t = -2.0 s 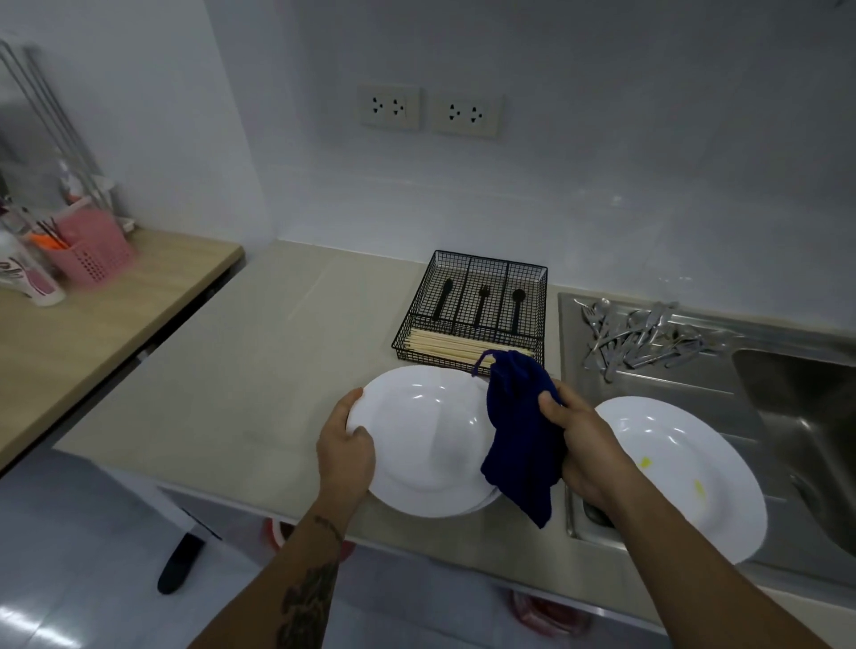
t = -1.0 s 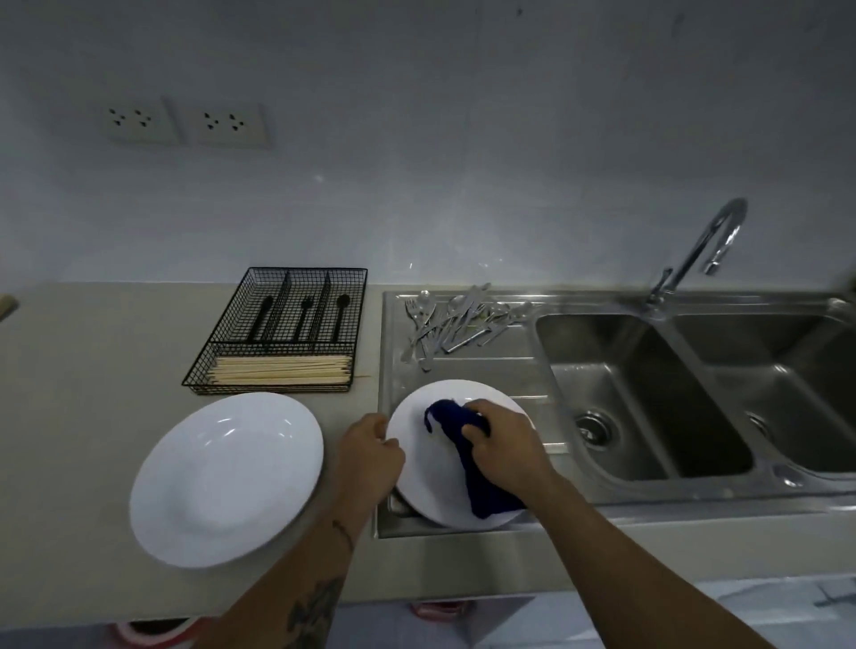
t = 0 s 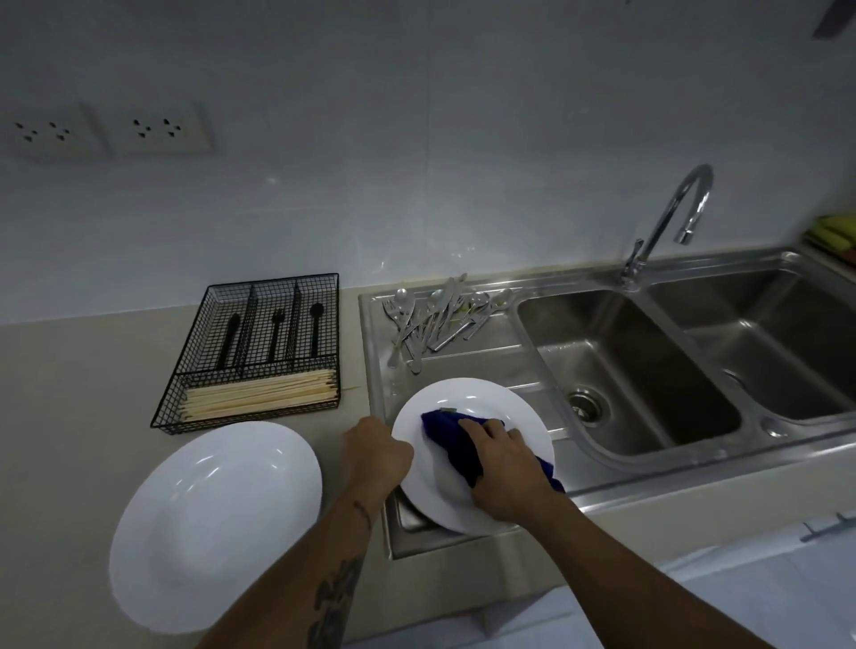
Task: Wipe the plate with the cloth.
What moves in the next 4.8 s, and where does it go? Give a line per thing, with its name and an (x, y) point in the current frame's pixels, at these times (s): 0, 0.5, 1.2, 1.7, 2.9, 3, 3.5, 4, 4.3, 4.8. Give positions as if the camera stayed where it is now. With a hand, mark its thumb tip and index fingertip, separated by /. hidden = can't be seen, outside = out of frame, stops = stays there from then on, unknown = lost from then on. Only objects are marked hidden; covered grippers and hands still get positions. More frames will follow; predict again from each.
white plate: (472, 455) (468, 455) (460, 442) (479, 391) (499, 358) (488, 350) (500, 361) (489, 381) (526, 420) (530, 364)
dark blue cloth: (471, 447) (466, 444) (465, 440) (453, 372) (481, 321) (448, 337) (469, 305) (516, 342) (529, 358) (500, 340)
left hand: (402, 452)/(392, 448) (392, 445)/(388, 442) (393, 410)/(393, 397) (398, 352)/(405, 322) (412, 306)/(419, 273) (404, 304)/(410, 271) (411, 306)/(416, 268) (414, 318)/(430, 274) (455, 336)/(476, 298) (442, 325)/(458, 287)
right hand: (477, 482)/(464, 418) (469, 483)/(460, 419) (467, 451)/(469, 410) (427, 416)/(433, 352) (449, 353)/(456, 289) (429, 377)/(422, 313) (446, 318)/(447, 252) (493, 316)/(494, 239) (507, 343)/(492, 269) (482, 382)/(471, 308)

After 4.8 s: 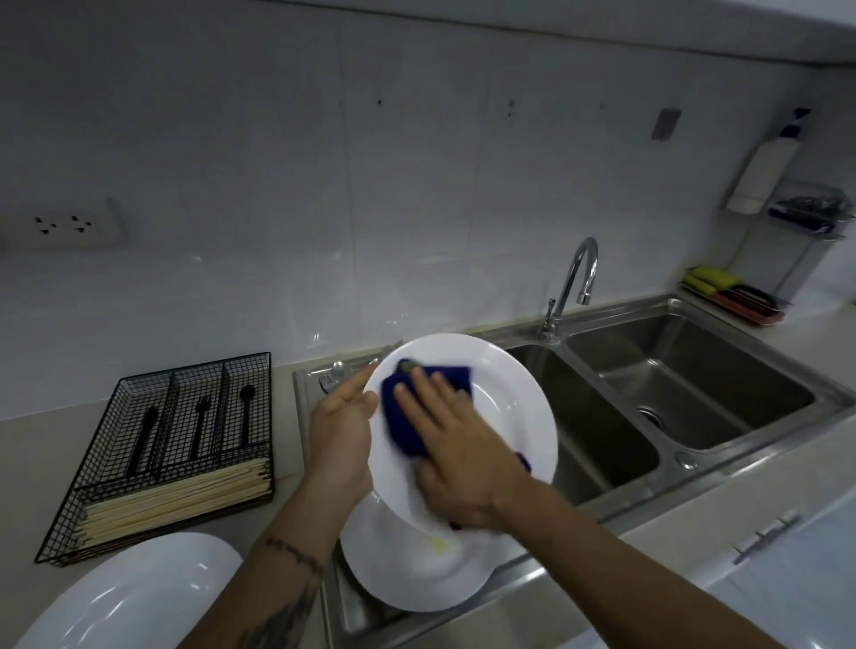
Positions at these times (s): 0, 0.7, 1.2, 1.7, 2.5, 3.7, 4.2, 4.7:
white plate: (461, 435) (429, 431) (409, 426) (429, 426) (451, 486) (414, 426) (425, 449) (436, 479)
dark blue cloth: (431, 415) (410, 448) (415, 405) (410, 383) (456, 390) (394, 431) (458, 414) (469, 437)
left hand: (374, 405)/(387, 367) (341, 413)/(348, 374) (325, 408)/(334, 368) (339, 403)/(344, 365) (381, 416)/(392, 368) (335, 388)/(335, 356) (344, 390)/(349, 353) (366, 421)/(363, 368)
right hand: (417, 459)/(400, 385) (393, 462)/(368, 401) (415, 462)/(400, 396) (397, 425)/(382, 362) (444, 415)/(433, 346) (403, 474)/(374, 409) (437, 370)/(440, 319) (452, 406)/(471, 349)

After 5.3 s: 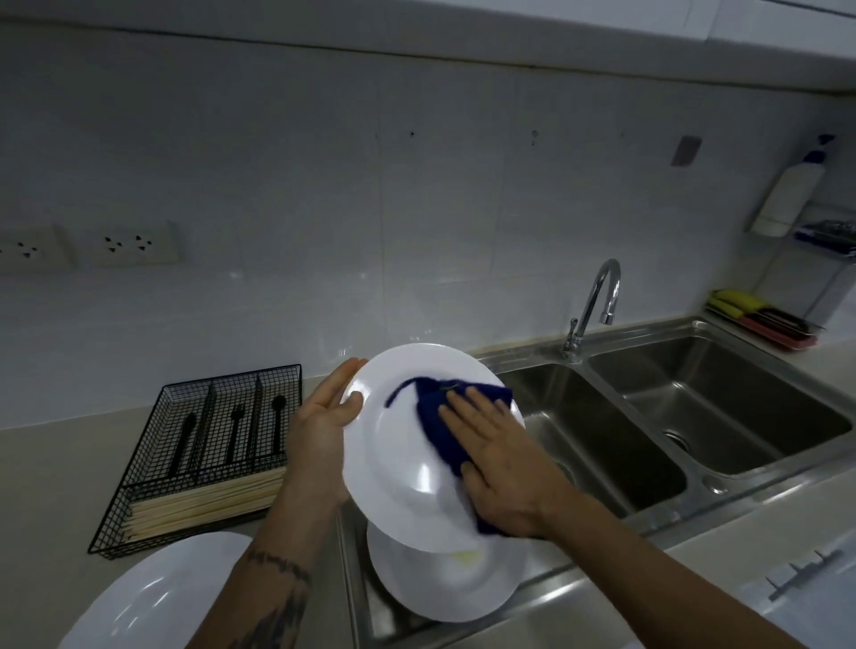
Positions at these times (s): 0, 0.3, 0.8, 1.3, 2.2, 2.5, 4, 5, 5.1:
white plate: (437, 447) (451, 437) (446, 438) (423, 448) (394, 408) (382, 423) (433, 470) (458, 441) (443, 427)
dark blue cloth: (460, 432) (427, 427) (478, 398) (490, 445) (450, 458) (484, 490) (486, 432) (459, 394) (456, 392)
left hand: (364, 397)/(362, 362) (381, 393)/(377, 358) (377, 390)/(371, 350) (359, 388)/(357, 347) (340, 388)/(343, 385) (331, 414)/(328, 369) (364, 404)/(373, 363) (399, 394)/(391, 354) (380, 388)/(369, 351)
right hand: (465, 465)/(444, 401) (418, 467)/(400, 401) (470, 406)/(466, 349) (472, 394)/(476, 357) (461, 455)/(447, 428) (486, 455)/(467, 421) (456, 393)/(447, 359) (448, 362)/(436, 337) (447, 362)/(438, 331)

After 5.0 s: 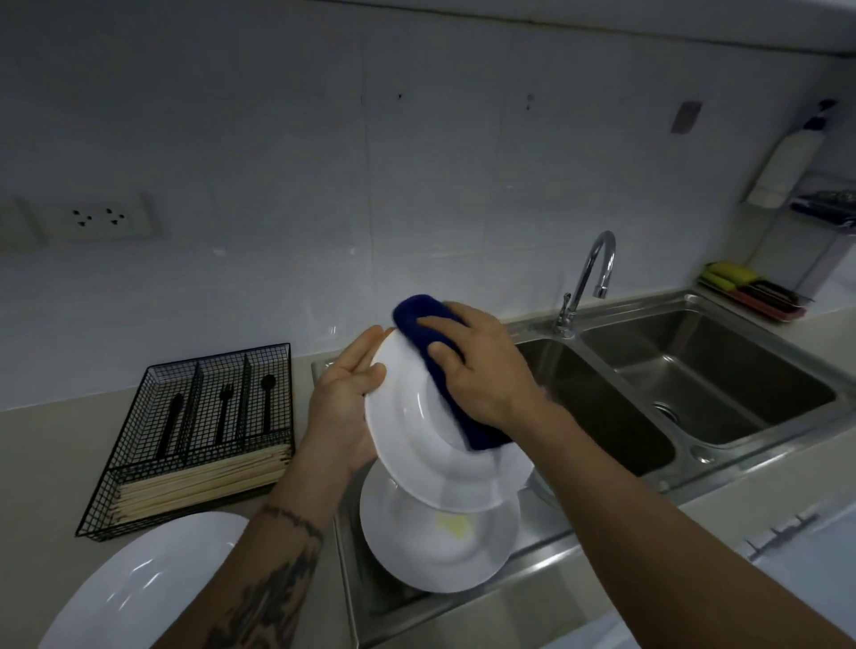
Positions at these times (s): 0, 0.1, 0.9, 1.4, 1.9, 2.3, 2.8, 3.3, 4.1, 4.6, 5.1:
white plate: (449, 418) (434, 404) (412, 418) (419, 407) (394, 406) (372, 397) (390, 412) (355, 419) (249, 503) (223, 576) (190, 598)
dark blue cloth: (449, 371) (447, 368) (468, 378) (448, 397) (419, 401) (438, 393) (431, 368) (439, 395) (380, 483) (232, 543) (199, 561)
left hand: (388, 371)/(380, 331) (368, 366)/(356, 328) (335, 363)/(345, 331) (352, 379)/(348, 345) (326, 371)/(300, 335) (301, 365)/(272, 323) (333, 373)/(327, 324) (285, 377)/(288, 349) (142, 535)/(131, 479) (77, 623)/(64, 565) (41, 640)/(30, 582)
right hand: (438, 338)/(426, 312) (437, 338)/(428, 306) (443, 355)/(425, 320) (440, 359)/(439, 329) (405, 368)/(402, 333) (434, 337)/(420, 323) (414, 320)/(399, 297) (424, 368)/(414, 338) (353, 456)/(325, 432) (209, 580)/(207, 534) (228, 594)/(165, 556)

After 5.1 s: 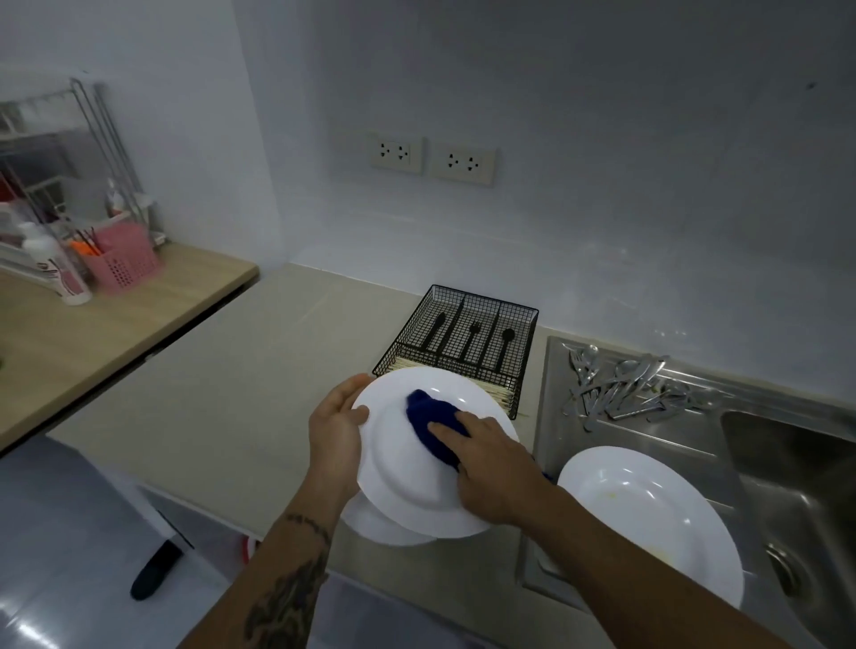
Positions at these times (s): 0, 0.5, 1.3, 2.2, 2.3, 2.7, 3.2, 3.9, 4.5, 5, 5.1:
white plate: (435, 452) (392, 464) (406, 467) stops
white plate: (647, 534) (647, 534) (647, 534) (670, 535) (671, 534) (673, 512) (712, 480) (703, 463) (706, 465) (698, 452) (693, 447)
dark blue cloth: (448, 432) (487, 447) (571, 460) (679, 547) (675, 546) (652, 542) (674, 460) (692, 460) (692, 433) (692, 411) (711, 420)
left hand: (365, 418)/(371, 382) (324, 443)/(332, 411) (428, 410)/(439, 384) (587, 497)/(606, 452) (595, 490)/(606, 448) (600, 471)/(610, 426) (630, 420)/(632, 382) (619, 399)/(628, 359) (621, 406)/(628, 364) (609, 386)/(624, 363) (608, 384)/(617, 360)
right hand: (457, 468)/(431, 416) (494, 437)/(471, 398) (579, 456)/(559, 410) (699, 567)/(676, 511) (689, 565)/(670, 511) (654, 546)/(637, 500) (689, 484)/(654, 432) (751, 452)/(701, 419) (689, 468)/(684, 411) (685, 450)/(674, 389) (701, 460)/(694, 395)

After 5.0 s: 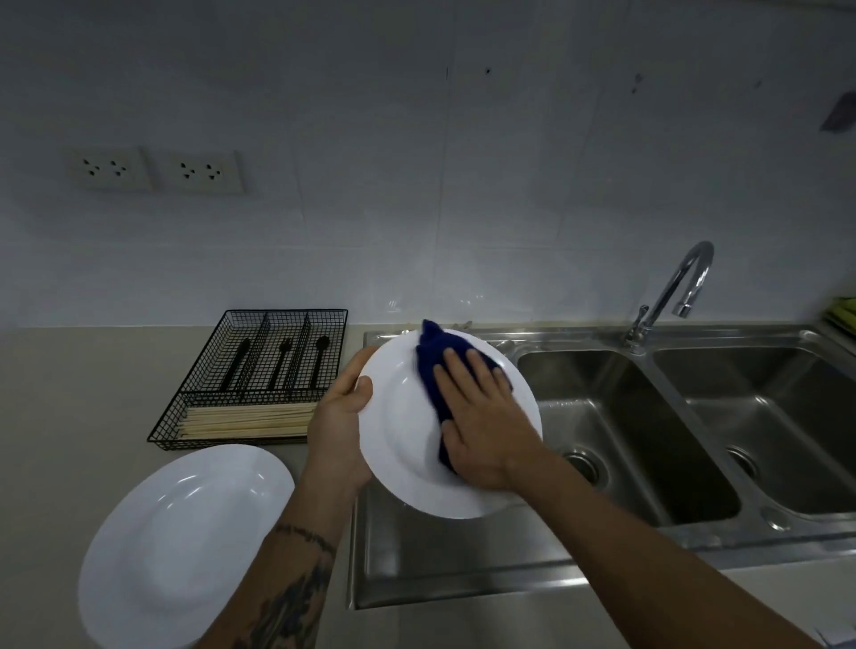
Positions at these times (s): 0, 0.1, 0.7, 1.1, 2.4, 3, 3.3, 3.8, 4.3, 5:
white plate: (449, 423) (444, 420) (439, 420) (464, 472) (467, 425) (453, 421) (453, 381) (447, 386) (464, 407) (473, 419)
dark blue cloth: (452, 381) (467, 385) (483, 359) (499, 415) (442, 389) (505, 410) (503, 400) (512, 477) (505, 391) (518, 394)
left hand: (377, 382)/(388, 355) (374, 380)/(382, 353) (370, 382)/(374, 352) (396, 414)/(410, 353) (401, 372)/(413, 332) (405, 353)/(417, 320) (396, 331)/(409, 332) (391, 347)/(398, 328) (420, 359)/(431, 321) (426, 368)/(432, 322)
right hand: (448, 421)/(440, 364) (461, 426)/(454, 365) (458, 395)/(466, 333) (491, 405)/(480, 345) (442, 430)/(424, 358) (507, 372)/(521, 322) (506, 390)/(516, 347) (508, 456)/(500, 406) (518, 332)/(514, 318) (521, 335)/(525, 314)

